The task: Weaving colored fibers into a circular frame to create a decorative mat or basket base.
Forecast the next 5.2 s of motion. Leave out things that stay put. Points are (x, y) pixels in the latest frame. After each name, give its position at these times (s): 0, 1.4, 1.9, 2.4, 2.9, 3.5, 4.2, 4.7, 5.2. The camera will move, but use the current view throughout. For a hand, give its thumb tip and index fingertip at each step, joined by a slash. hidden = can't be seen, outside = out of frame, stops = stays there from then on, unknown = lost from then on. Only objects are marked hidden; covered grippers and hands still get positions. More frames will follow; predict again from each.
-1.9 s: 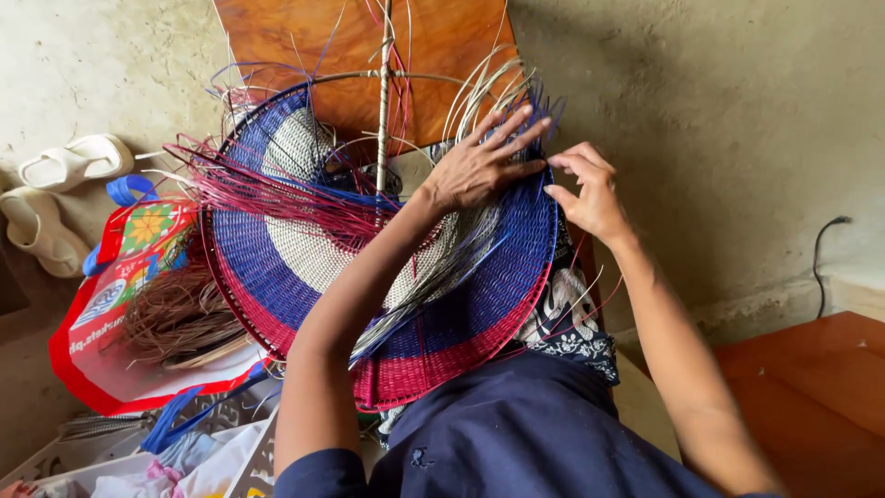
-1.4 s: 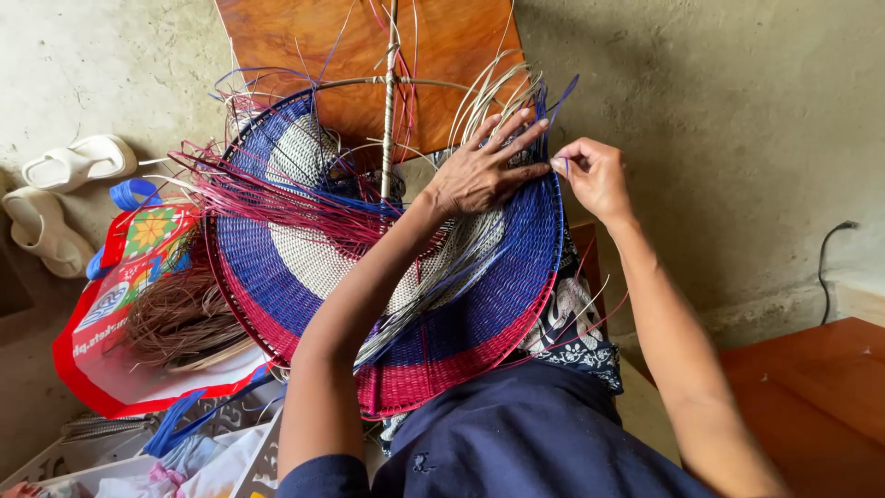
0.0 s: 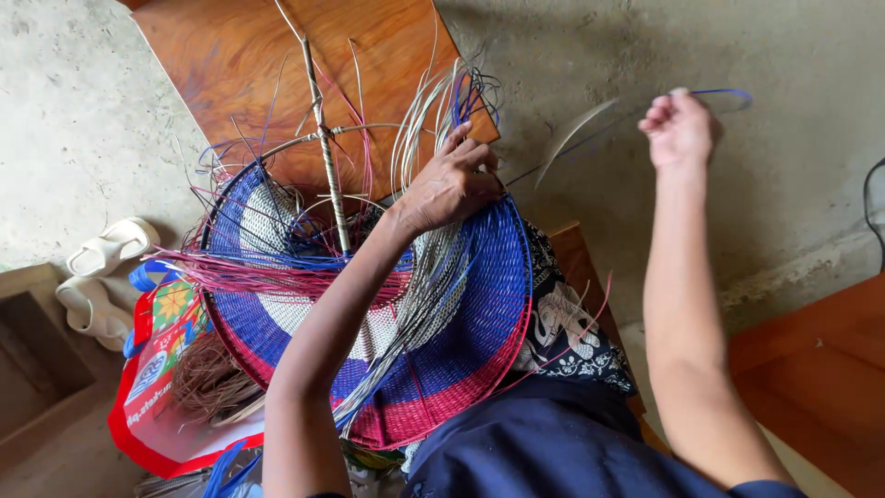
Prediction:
round woven mat on hoop frame: (362, 290) (372, 297) (387, 291) (431, 271) (409, 283) (396, 311) (391, 308) stops
blue fiber strand: (650, 108) (539, 153) (520, 195) (577, 182) (562, 176) (538, 178) (734, 98) (557, 168) (555, 181)
left hand: (496, 193)/(488, 192) (523, 170)/(522, 160) (510, 196)/(500, 188) (566, 199)/(562, 187) (564, 189)/(555, 178) (543, 187)/(543, 182) (540, 199)/(538, 193) (549, 186)/(548, 182) (547, 207)/(546, 184)
right hand: (661, 94)/(662, 95) (510, 208)/(508, 198) (524, 194)/(513, 180) (579, 196)/(577, 170) (557, 215)/(556, 190) (533, 181)/(533, 178) outside (551, 205)/(548, 196) (546, 187)/(542, 189)

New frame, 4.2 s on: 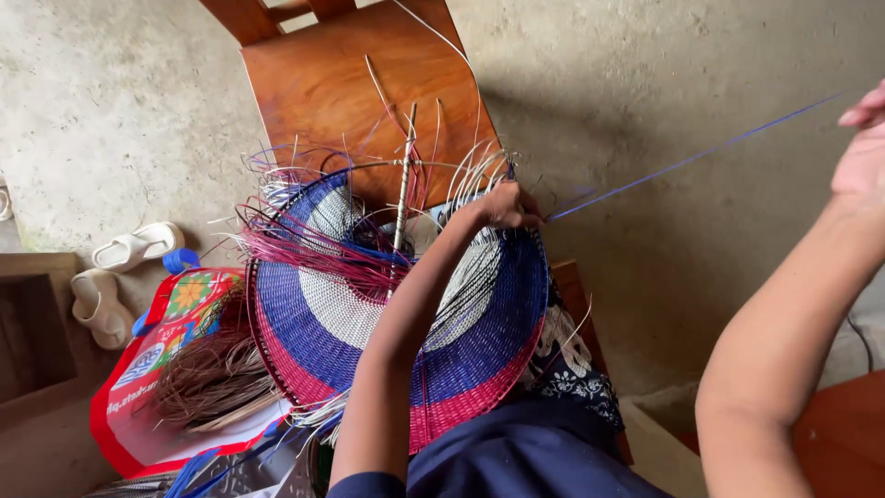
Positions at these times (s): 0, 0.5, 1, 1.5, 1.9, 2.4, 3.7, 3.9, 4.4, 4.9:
blue fiber strand: (698, 155) (557, 200) (554, 212) (548, 213) (552, 213) (486, 161) (538, 214) (537, 220) (668, 164) (553, 205)
left hand: (541, 224)/(540, 221) (549, 211)/(549, 210) (546, 229)/(547, 211) (546, 235)/(541, 214) (538, 224)/(535, 219) (436, 97)/(440, 100) (535, 234)/(531, 228) (543, 220)/(539, 221) (548, 227)/(541, 224) (543, 215)/(541, 209)
right hand: outside/(875, 89) (549, 234)/(547, 227) (546, 223)/(542, 223) (544, 222)/(543, 221) (540, 223)/(542, 220) (539, 226)/(541, 227) (549, 215)/(547, 217) (537, 229)/(537, 218) (784, 156)/(764, 161) (537, 238)/(538, 245)

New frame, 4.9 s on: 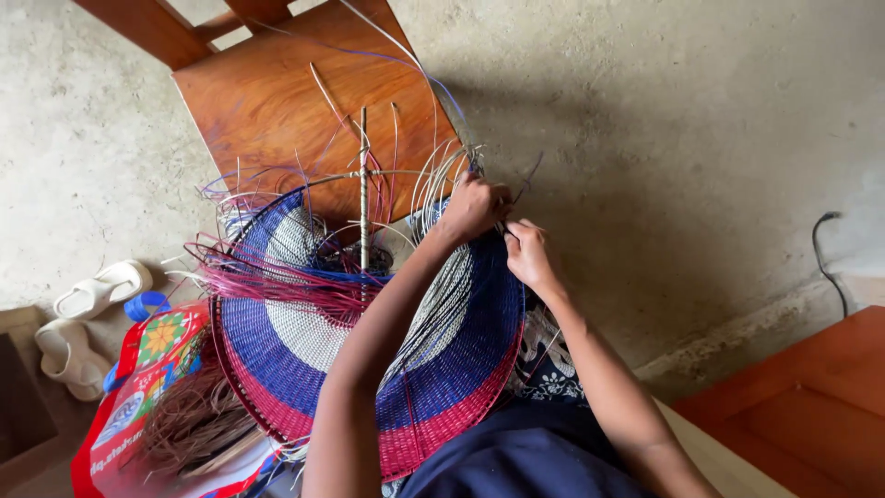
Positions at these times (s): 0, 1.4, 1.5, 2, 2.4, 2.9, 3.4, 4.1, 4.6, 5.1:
blue fiber strand: (517, 199) (389, 270) (387, 269) (446, 248) (433, 255) (428, 258) (461, 236) (482, 230) stops
left hand: (509, 211)/(506, 204) (309, 306)/(305, 302) (286, 302)/(283, 297) (444, 254)/(433, 250) (414, 264)/(413, 268) (412, 266)/(412, 265) (433, 221)/(424, 201) (490, 237)/(487, 230) stops
right hand: (505, 234)/(508, 241) (501, 233)/(498, 222) (505, 233)/(501, 221) (500, 228)/(506, 209) (487, 240)/(494, 208) (506, 235)/(508, 211) (494, 226)/(496, 208) (493, 231)/(496, 200) (495, 229)/(500, 205) (487, 226)/(491, 217)

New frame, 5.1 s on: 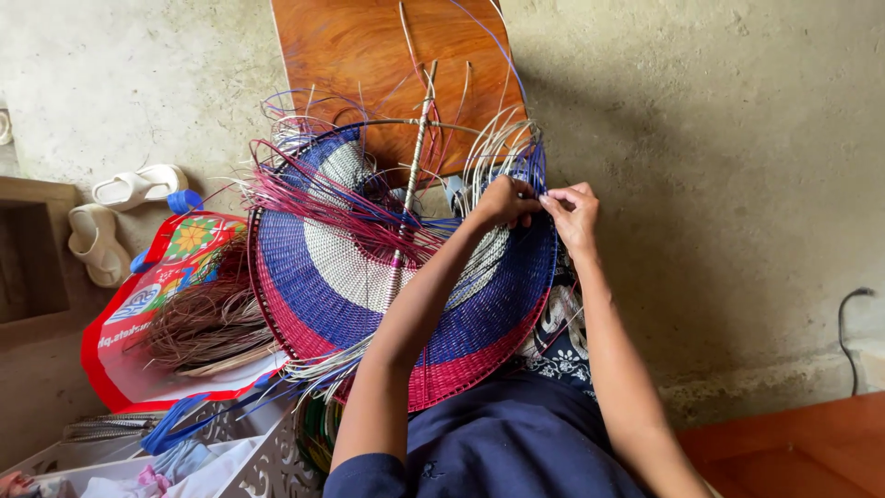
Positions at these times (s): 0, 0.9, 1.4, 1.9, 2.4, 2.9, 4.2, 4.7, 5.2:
round woven mat on hoop frame: (402, 268) (396, 266) (401, 261) (406, 262) (403, 259) (401, 259) (395, 264) (389, 266) (371, 269)
blue fiber strand: (536, 198) (513, 246) (465, 198) (467, 194) (454, 198) (457, 198) (437, 222) (393, 224) (391, 234)
left hand: (539, 209)/(538, 205) (540, 223)/(523, 189) (458, 218)/(456, 214) (432, 171)/(425, 135) (443, 199)/(445, 203) (451, 197)/(450, 201) (437, 231)/(424, 226) (368, 240)/(360, 238) (374, 252)/(370, 258)
right hand: (542, 196)/(548, 188) (512, 276)/(494, 266) (491, 178)/(488, 167) (465, 192)/(474, 205) (471, 201)/(478, 211) (466, 208)/(470, 212) (459, 227)/(464, 202) (457, 229)/(462, 207) (446, 234)/(452, 212)

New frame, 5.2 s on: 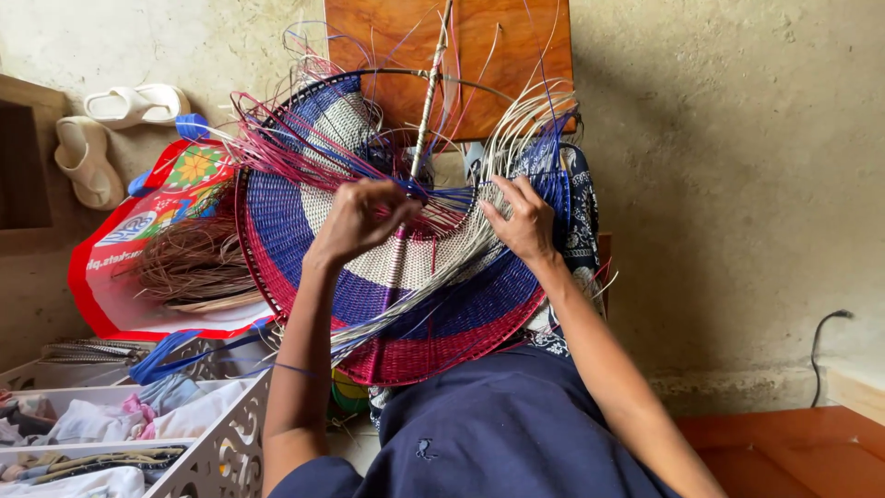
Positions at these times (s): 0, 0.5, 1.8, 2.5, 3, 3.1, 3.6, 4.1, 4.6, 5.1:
round woven mat on hoop frame: (404, 230) (410, 232) (428, 226) stops
blue fiber strand: (436, 195) (418, 189) (476, 180) (458, 184) stops
left hand: (414, 212)/(410, 218) (337, 200)/(343, 202) (459, 190)/(452, 188) (428, 188)/(424, 191) (428, 193)/(421, 197) stops
right hand: (482, 204)/(492, 182) (577, 190)/(583, 176) (593, 193)/(597, 169) (596, 195)/(604, 166) (594, 194)/(604, 167) (595, 194)/(605, 166) (597, 197)/(608, 166) (603, 199)/(611, 170) (594, 198)/(593, 175) (571, 169)/(572, 146)

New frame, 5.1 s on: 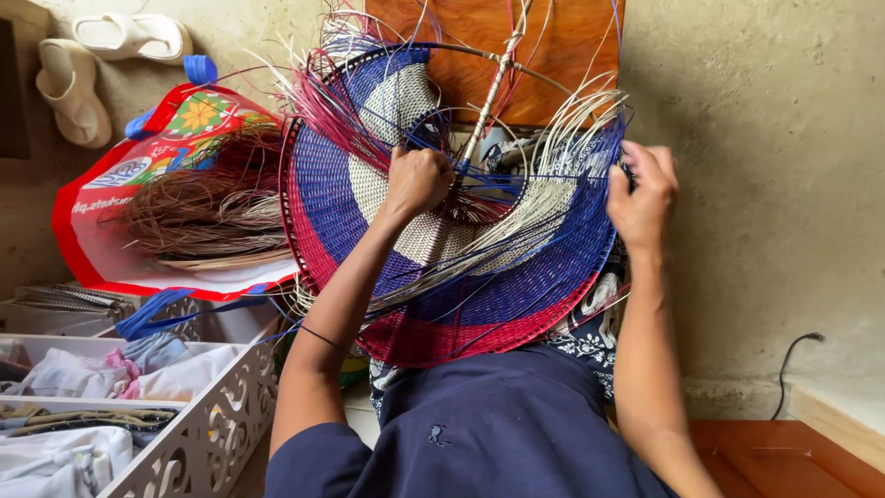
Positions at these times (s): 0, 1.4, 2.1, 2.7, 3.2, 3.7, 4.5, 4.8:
blue fiber strand: (481, 174) (462, 169) (459, 171) (456, 170) (460, 169) (459, 168) (463, 172) (467, 172)
right hand: (611, 171)/(617, 146) (468, 190)/(464, 190) (464, 183)/(453, 178) (455, 176)/(459, 180) (457, 170)/(460, 179) (458, 176)/(459, 179) (460, 185)/(467, 186) (471, 185)/(478, 180)

